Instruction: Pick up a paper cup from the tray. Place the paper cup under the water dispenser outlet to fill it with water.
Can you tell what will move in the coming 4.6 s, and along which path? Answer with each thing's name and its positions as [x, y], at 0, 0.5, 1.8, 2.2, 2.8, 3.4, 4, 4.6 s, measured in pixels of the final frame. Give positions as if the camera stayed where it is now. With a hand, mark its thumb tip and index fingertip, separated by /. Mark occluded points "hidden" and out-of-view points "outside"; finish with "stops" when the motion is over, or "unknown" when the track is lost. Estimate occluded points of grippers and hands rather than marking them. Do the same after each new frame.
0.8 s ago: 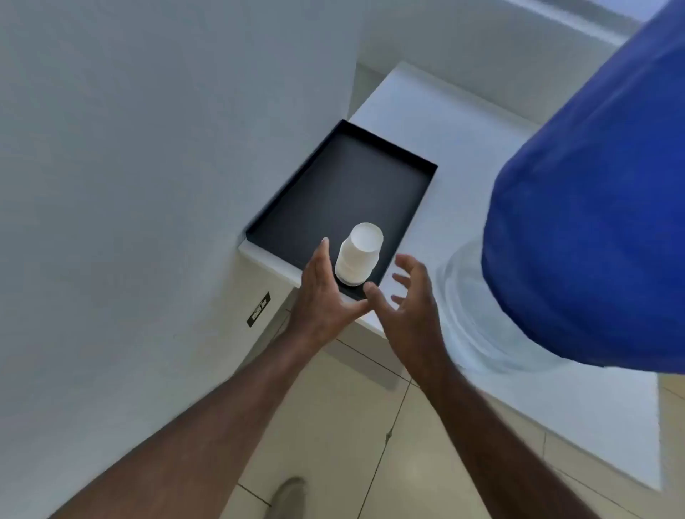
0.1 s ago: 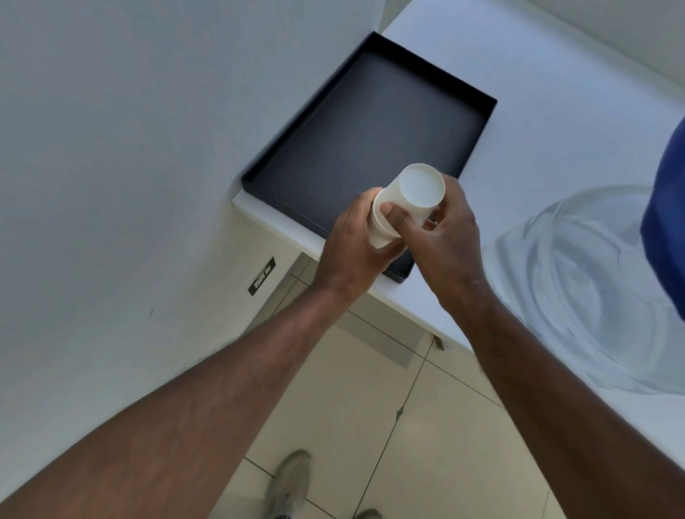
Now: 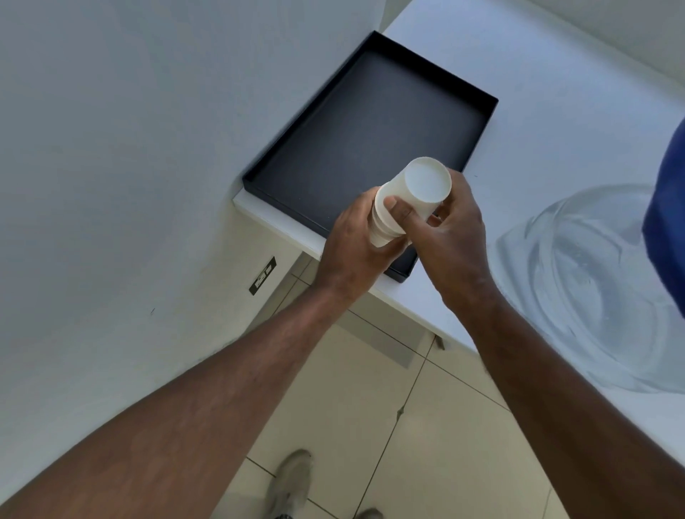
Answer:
white paper cup: [414, 193] [474, 185] [515, 464] [500, 406] stops
white and blue dispenser tap lever: hidden hidden [540, 413] [528, 406] [539, 403] [535, 399] stops
left hand: [416, 232]/[386, 192] [412, 242]/[372, 187] [526, 459]/[526, 399] [514, 416]/[542, 385] [544, 397]/[546, 384] [541, 395]/[543, 381] stops
right hand: [390, 196]/[425, 166] [458, 190]/[522, 166] [485, 464]/[524, 451] [470, 407]/[499, 395] [471, 400]/[514, 391] stops

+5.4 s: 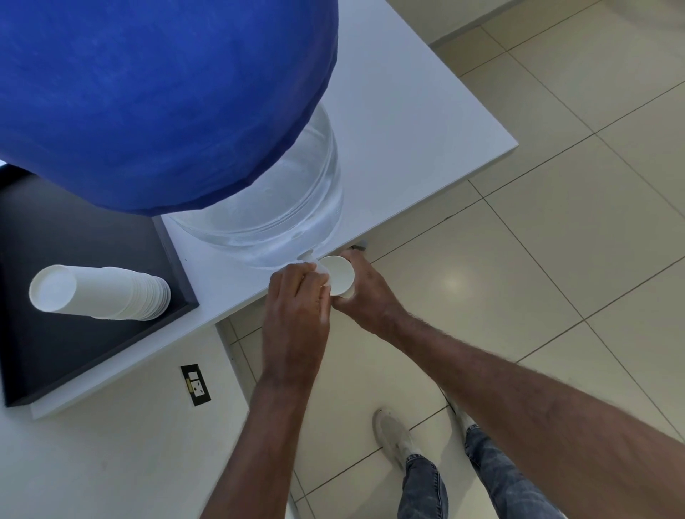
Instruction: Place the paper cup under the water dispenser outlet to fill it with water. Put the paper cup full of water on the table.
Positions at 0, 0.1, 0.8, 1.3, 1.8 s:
white paper cup: [337, 277] [338, 277] [470, 133] [446, 52] [424, 52]
left hand: [319, 291]/[320, 282] [323, 292]/[321, 280] [419, 199]/[408, 170] [406, 116]/[377, 90] [394, 112]/[362, 87]
right hand: [324, 294]/[332, 266] [328, 295]/[337, 265] [448, 158]/[475, 114] [434, 72]/[449, 35] [415, 73]/[428, 36]

